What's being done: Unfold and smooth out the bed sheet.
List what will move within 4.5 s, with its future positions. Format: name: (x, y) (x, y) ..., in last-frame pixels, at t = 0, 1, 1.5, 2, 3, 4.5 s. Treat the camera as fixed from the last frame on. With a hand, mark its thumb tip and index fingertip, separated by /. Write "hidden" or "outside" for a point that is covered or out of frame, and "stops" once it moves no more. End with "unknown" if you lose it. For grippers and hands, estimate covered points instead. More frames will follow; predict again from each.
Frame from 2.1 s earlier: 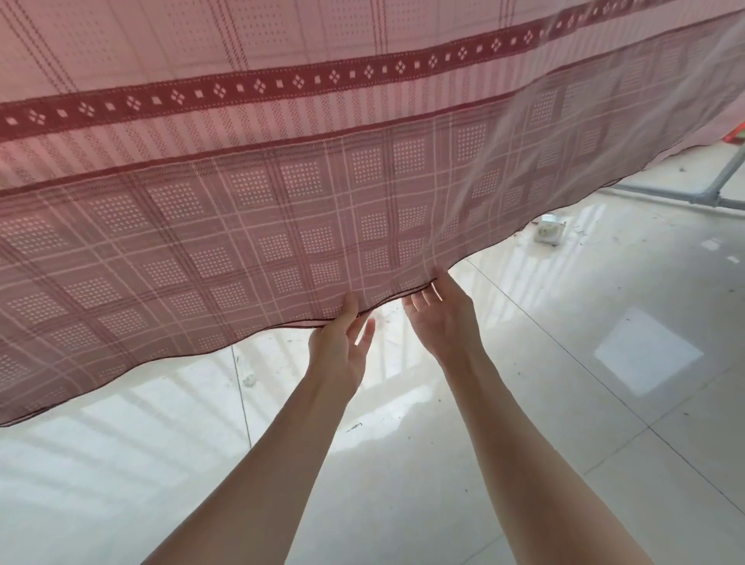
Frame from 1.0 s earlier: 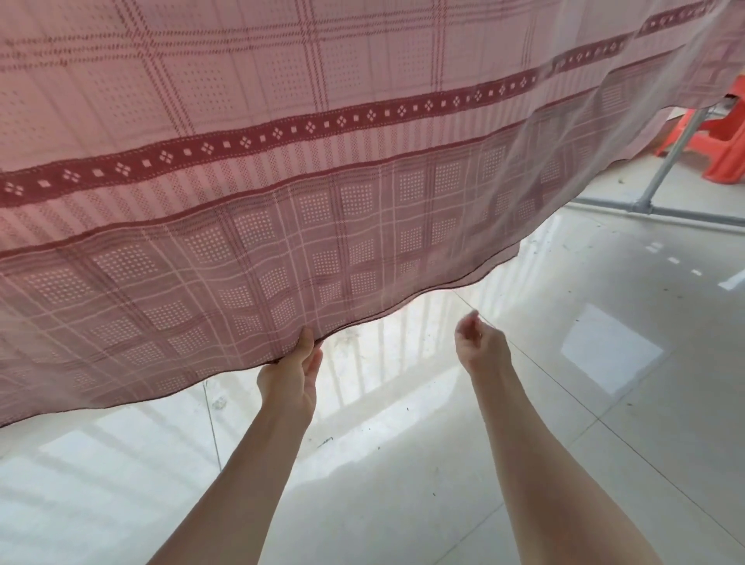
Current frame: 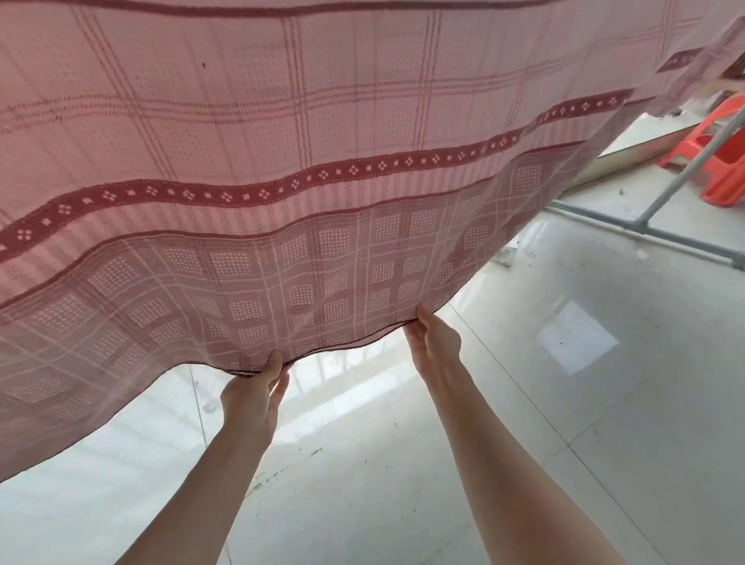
pink patterned bed sheet: (303, 192) (440, 166) (460, 153) (464, 164) (542, 144) (515, 128)
left hand: (285, 356)/(272, 350) (416, 306)/(414, 297) (392, 299)/(388, 290) (402, 301)/(401, 292) (510, 269)/(508, 264) (568, 244)/(567, 242)
right hand: (410, 307)/(407, 300) (472, 271)/(464, 268) (528, 234)/(527, 229) (538, 249)/(539, 242) (594, 224)/(594, 218) (583, 242)/(590, 233)

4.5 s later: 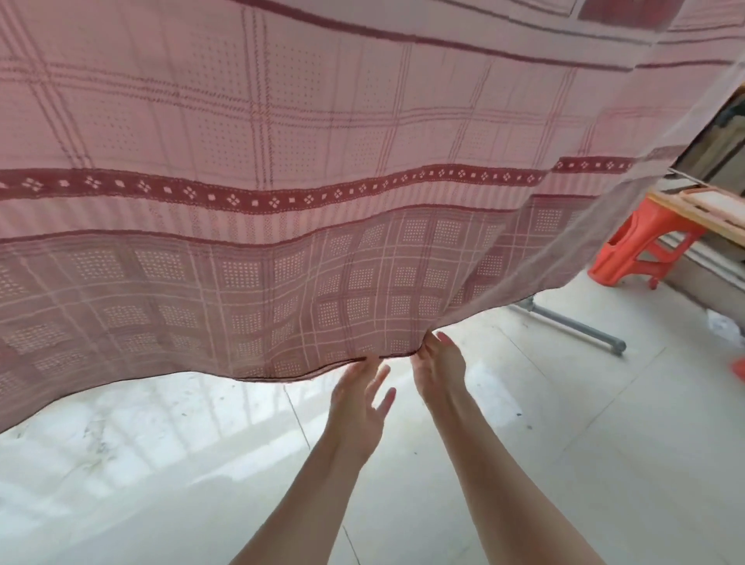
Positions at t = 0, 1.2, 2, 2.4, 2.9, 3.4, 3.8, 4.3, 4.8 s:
pink patterned bed sheet: (326, 192) (456, 196) (457, 191) (461, 180) (471, 178) (491, 177) (495, 170) (525, 179) (532, 178)
left hand: (375, 353)/(377, 349) (481, 303)/(479, 298) (459, 295)/(461, 291) (455, 291)/(457, 288) (465, 279)/(463, 280) (530, 268)/(529, 266) (504, 270)/(509, 265) (533, 278)/(535, 274) (527, 275)/(533, 272)
right hand: (419, 339)/(426, 331) (522, 287)/(523, 281) (561, 274)/(561, 270) (558, 278)/(562, 272) (578, 268)/(578, 262) (570, 272)/(575, 268) (594, 258)/(585, 253) (626, 267)/(625, 266) (647, 262)/(644, 257)

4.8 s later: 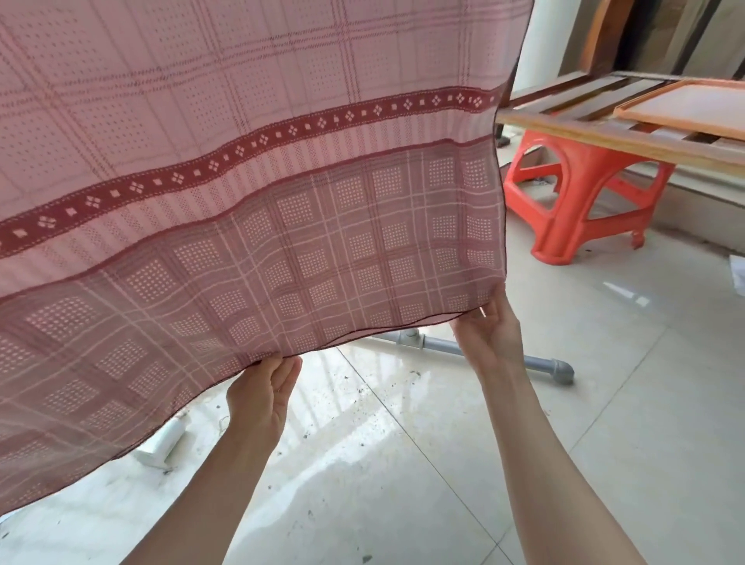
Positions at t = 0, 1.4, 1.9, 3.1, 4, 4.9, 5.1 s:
pink patterned bed sheet: (250, 198) (246, 197) (214, 209) hidden hidden hidden hidden
left hand: (286, 355)/(285, 351) (277, 360)/(285, 354) (260, 366)/(270, 363) unknown
right hand: (487, 276)/(474, 272) (470, 304)/(459, 302) (459, 307)/(455, 302) unknown

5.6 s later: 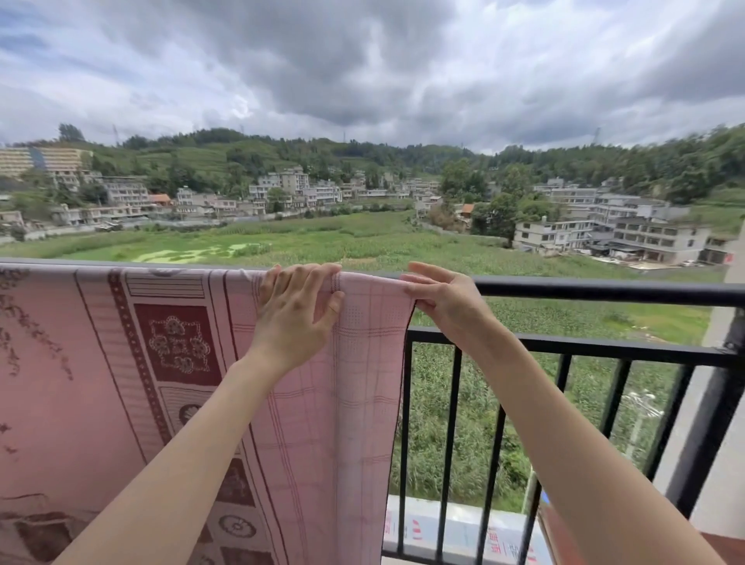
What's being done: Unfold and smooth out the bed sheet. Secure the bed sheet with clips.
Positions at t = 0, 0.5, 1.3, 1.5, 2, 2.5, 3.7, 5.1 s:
pink patterned bed sheet: (198, 408) (198, 407) (192, 414) (192, 419) (249, 438) (249, 438) (249, 438) (229, 406)
pale gray plastic clip: outside outside outside outside outside outside outside (424, 317)
pale gray plastic clip: outside outside outside outside outside outside outside (443, 336)
left hand: (341, 295)/(337, 266) (343, 291)/(340, 268) (351, 299)/(339, 267) (346, 303)/(335, 257) (443, 528)/(445, 478) outside outside (387, 372)/(379, 353)
right hand: (402, 285)/(402, 268) (402, 273)/(398, 266) (413, 266)/(407, 258) (412, 272)/(407, 263) (515, 513)/(519, 466) outside outside (446, 312)/(425, 329)

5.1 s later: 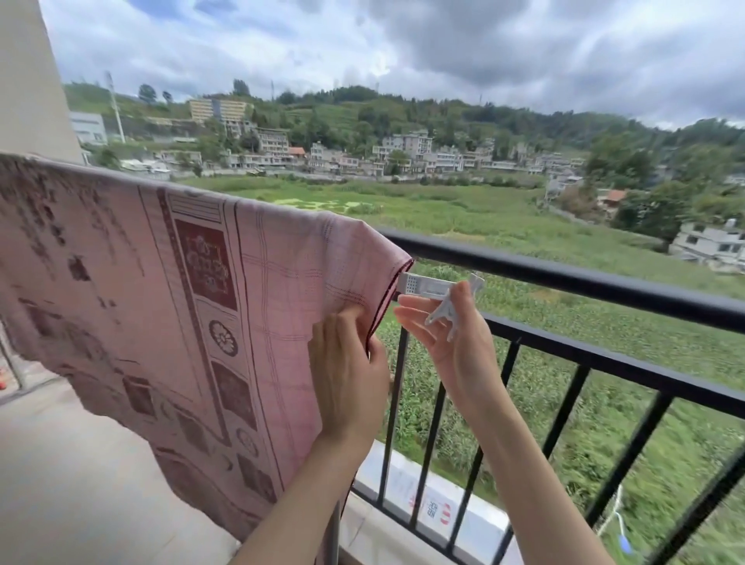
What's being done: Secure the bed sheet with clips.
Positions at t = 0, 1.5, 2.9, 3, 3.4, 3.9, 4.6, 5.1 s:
pink patterned bed sheet: (209, 326) (211, 331) (211, 319) (213, 309) (214, 326) (224, 360) (242, 384) (219, 410)
pale gray plastic clip: (433, 287) (416, 328) (395, 319) (395, 319) (395, 319) hidden hidden hidden
pale gray plastic clip: (445, 313) (454, 356) (428, 441) (411, 470) (365, 491) (370, 490) (375, 505) outside
left hand: (373, 337)/(363, 314) (393, 338)/(401, 331) (359, 445)/(344, 419) (339, 471)/(324, 449) (310, 518)/(290, 509) (320, 547)/(318, 555) (320, 563)/(319, 563) outside
right hand: (453, 285)/(425, 300) (430, 340)/(442, 365) (404, 428)/(403, 430) (390, 466)/(390, 465) (342, 496)/(349, 493) (359, 496)/(361, 502) (371, 509)/(373, 504) outside

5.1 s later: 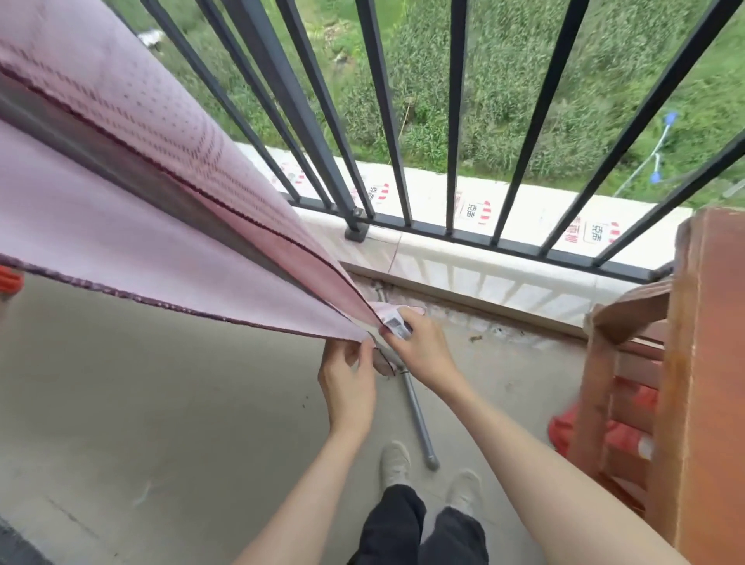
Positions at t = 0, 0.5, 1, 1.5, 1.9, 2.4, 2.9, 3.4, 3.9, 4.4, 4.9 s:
pink patterned bed sheet: (140, 198) (149, 224) (168, 243) (169, 236) (173, 223) (178, 227) (338, 314) stops
pale gray plastic clip: (397, 325) (398, 351) (419, 354) (412, 375) (409, 371) (392, 358) (402, 354) stops
left hand: (364, 343)/(366, 334) (372, 328)/(371, 335) (372, 346)/(370, 353) (377, 348)/(379, 357) (369, 341)/(379, 354) (371, 340)/(378, 352) (382, 364)/(370, 343) outside outside outside outside
right hand: (381, 328)/(381, 327) (374, 360)/(372, 350) (411, 362)/(409, 342) (411, 389)/(419, 351) (414, 384)/(421, 376) (396, 379)/(408, 368) (406, 397)/(437, 347) outside outside outside outside

